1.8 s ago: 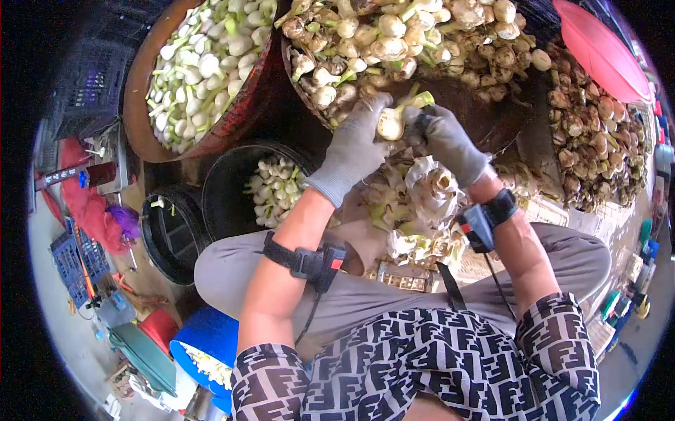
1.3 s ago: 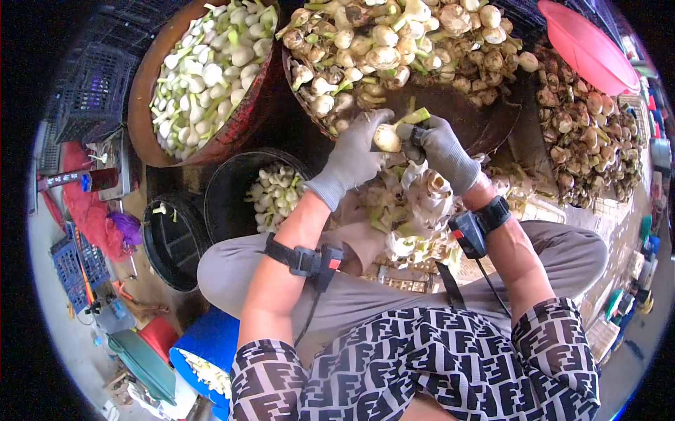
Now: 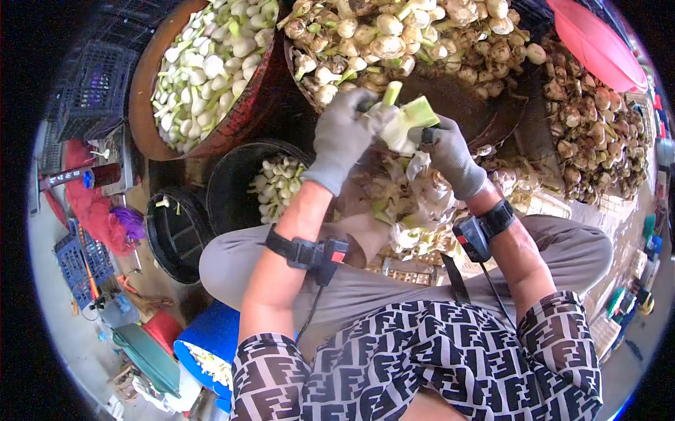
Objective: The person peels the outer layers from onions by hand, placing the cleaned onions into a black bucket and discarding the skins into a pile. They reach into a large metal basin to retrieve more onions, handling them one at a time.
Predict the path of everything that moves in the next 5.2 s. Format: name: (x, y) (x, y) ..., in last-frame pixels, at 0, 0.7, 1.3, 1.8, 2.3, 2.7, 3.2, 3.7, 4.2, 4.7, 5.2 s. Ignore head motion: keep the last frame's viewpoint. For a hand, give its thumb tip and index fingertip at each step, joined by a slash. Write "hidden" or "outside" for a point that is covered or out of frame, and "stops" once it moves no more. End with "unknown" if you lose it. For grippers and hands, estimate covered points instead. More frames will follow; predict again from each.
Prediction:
onion with thick green stem: (384, 116) (332, 89) (226, 53) (226, 53) hidden hidden hidden hidden hidden hidden hidden
small onion with long green stem: hidden hidden (437, 133) (412, 117) (395, 121) (384, 117) (392, 114) (413, 147) (378, 107) (394, 126) hidden
left hand: (389, 111)/(371, 97) (305, 87)/(328, 87) (271, 64)/(309, 55) (399, 107)/(376, 87) (398, 125)/(396, 111) (370, 102)/(387, 111) (386, 108)/(380, 99) (404, 139)/(408, 127) (360, 117)/(365, 103) (376, 134)/(372, 128) (313, 130)/(318, 130)
right hand: (412, 129)/(405, 123) (460, 182)/(458, 177) (434, 118)/(432, 112) (414, 113)/(411, 111) (410, 113)/(405, 113) (407, 114)/(400, 110) (417, 122)/(406, 111) (433, 121)/(427, 125) (431, 198)/(430, 183) (413, 111)/(415, 99) (396, 111)/(397, 103)

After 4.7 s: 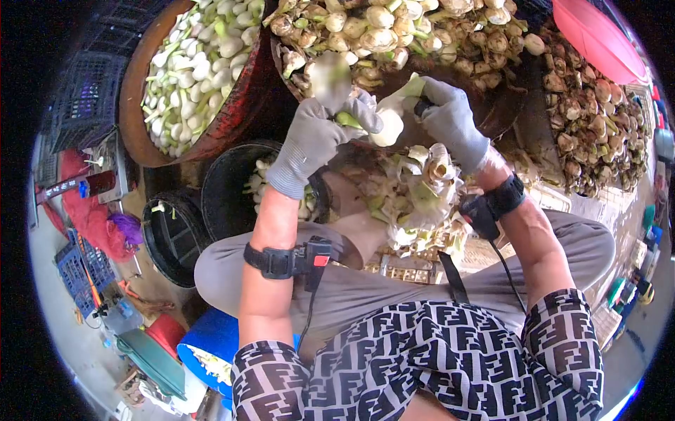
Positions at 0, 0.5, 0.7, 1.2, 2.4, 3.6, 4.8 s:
round onion with short stem: hidden hidden hidden (386, 112) (366, 111) (377, 102) (391, 127)
left hand: (367, 135)/(362, 129) (301, 133)/(307, 132) (317, 122)/(320, 111) (390, 135)/(368, 89) (352, 98)/(372, 110) (355, 98)/(358, 95) (371, 132)/(373, 127)
right hand: (406, 107)/(408, 95) (390, 105)/(391, 97) (380, 115)/(387, 111) (398, 114)/(389, 100) (390, 121)/(382, 108) (425, 151)/(421, 137) (432, 113)/(437, 108)

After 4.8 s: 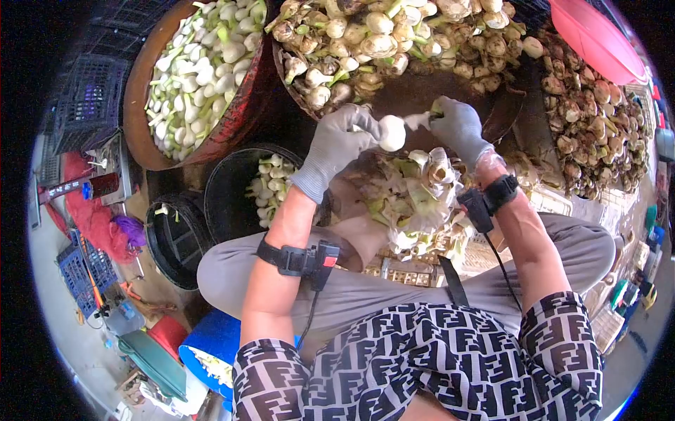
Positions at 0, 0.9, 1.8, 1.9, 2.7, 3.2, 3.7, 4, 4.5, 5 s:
large onion with pale stem: hidden hidden (387, 126) (387, 126) (367, 116) (374, 132) (394, 119) (370, 91) (158, 142) (158, 142)
small onion with green stem: hidden hidden hidden hidden hidden hidden hidden hidden (383, 94) (390, 114)
left hand: (371, 137)/(373, 133) (264, 63)/(287, 54) (384, 143)/(381, 106) (388, 144)/(381, 108) (345, 100)/(375, 104) (361, 107)/(347, 107) (359, 127)/(365, 123) (324, 98)/(323, 91) (332, 88)/(327, 83) (363, 122)/(349, 77)
right hand: (431, 118)/(436, 113) (375, 116)/(369, 118) (401, 122)/(395, 121) (403, 121)/(396, 120) (392, 144)/(391, 122) (409, 123)/(395, 115) (465, 105)/(465, 96) (498, 142)/(489, 123) (398, 94)/(393, 94) (400, 112)/(403, 108)

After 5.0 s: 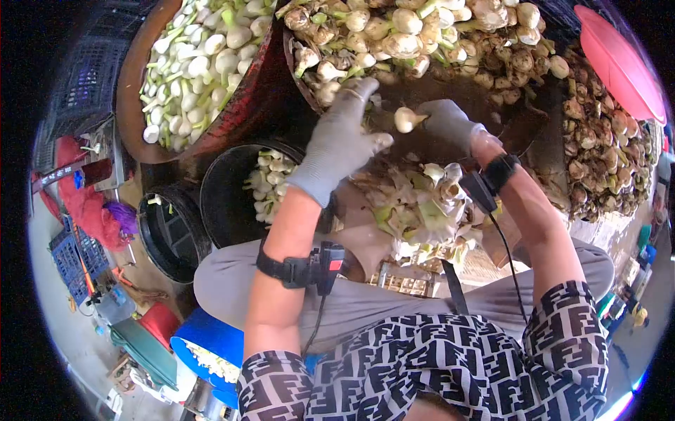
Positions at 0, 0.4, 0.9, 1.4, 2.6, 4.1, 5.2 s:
small onion with green stem: (406, 120) (403, 141) (400, 137) (391, 130) (386, 144) hidden hidden
left hand: (383, 135)/(373, 82) (399, 155)/(405, 114) (403, 154)/(402, 120) (385, 115)/(387, 107) (372, 116)/(388, 117) (383, 143)/(378, 90) (403, 135)/(401, 126)
right hand: (418, 121)/(420, 115) (418, 134)/(409, 127) (418, 149)/(411, 138) (412, 142)/(408, 123) (411, 155)/(403, 125) (419, 132)/(413, 123) (424, 145)/(417, 136)

